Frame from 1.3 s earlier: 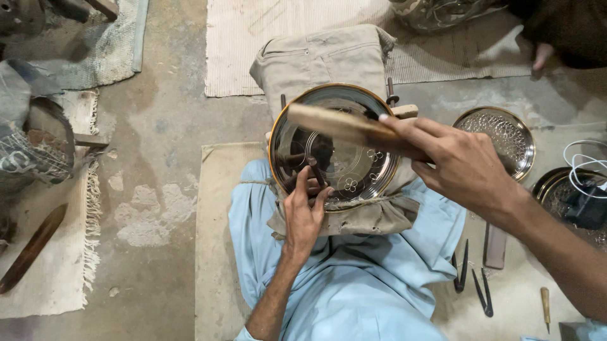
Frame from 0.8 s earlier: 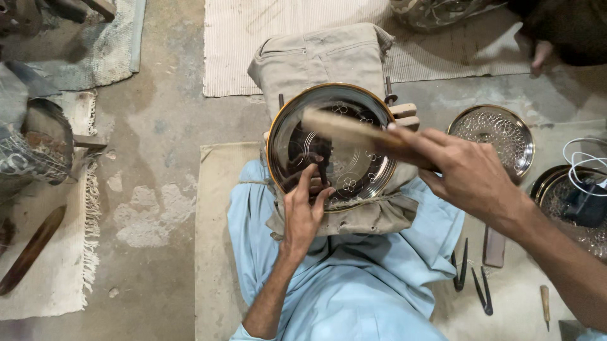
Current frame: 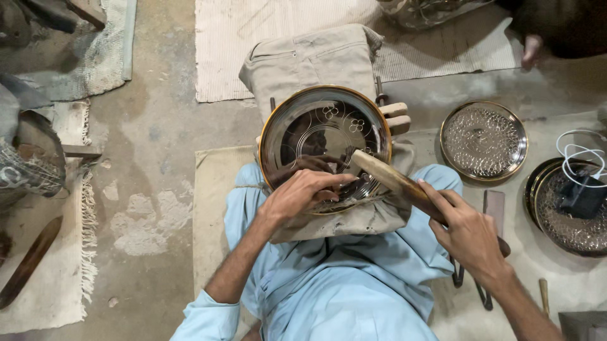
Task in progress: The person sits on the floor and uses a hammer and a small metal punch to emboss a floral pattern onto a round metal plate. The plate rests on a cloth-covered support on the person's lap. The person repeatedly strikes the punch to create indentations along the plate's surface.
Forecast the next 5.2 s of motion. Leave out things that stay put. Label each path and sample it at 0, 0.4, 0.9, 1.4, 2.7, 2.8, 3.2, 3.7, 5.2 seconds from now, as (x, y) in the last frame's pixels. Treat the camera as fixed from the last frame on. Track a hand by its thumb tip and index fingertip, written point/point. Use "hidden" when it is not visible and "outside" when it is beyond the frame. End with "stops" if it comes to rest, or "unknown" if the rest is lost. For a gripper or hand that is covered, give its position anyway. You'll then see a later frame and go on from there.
long wooden mallet stick: (419, 197) (440, 218) (438, 194) (416, 150) (364, 132) (404, 152) (418, 169) (419, 206) (401, 143)
small metal punch: (347, 188) (352, 194) (342, 175) (325, 170) (301, 177) (301, 179) (346, 174) (351, 187) (315, 170)
left hand: (336, 200)/(355, 175) (337, 199)/(360, 181) (328, 192)/(339, 162) (322, 191)/(319, 162) (315, 192)/(297, 169) (317, 191)/(297, 168) (334, 189)/(345, 164) (338, 196)/(360, 175) (320, 186)/(308, 160)
right hand: (433, 223)/(423, 180) (427, 231)/(455, 205) (425, 210)/(445, 173) (420, 178)/(422, 134) (394, 156)/(372, 118) (414, 149)/(375, 140) (431, 198)/(423, 152) (427, 228)/(428, 195) (419, 158)/(399, 128)

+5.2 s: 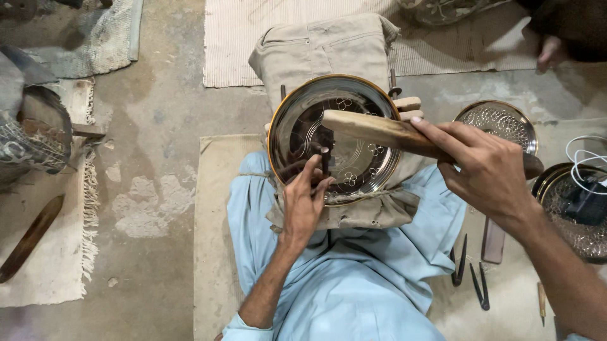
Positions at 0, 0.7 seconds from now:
long wooden mallet stick: (417, 139) (400, 132)

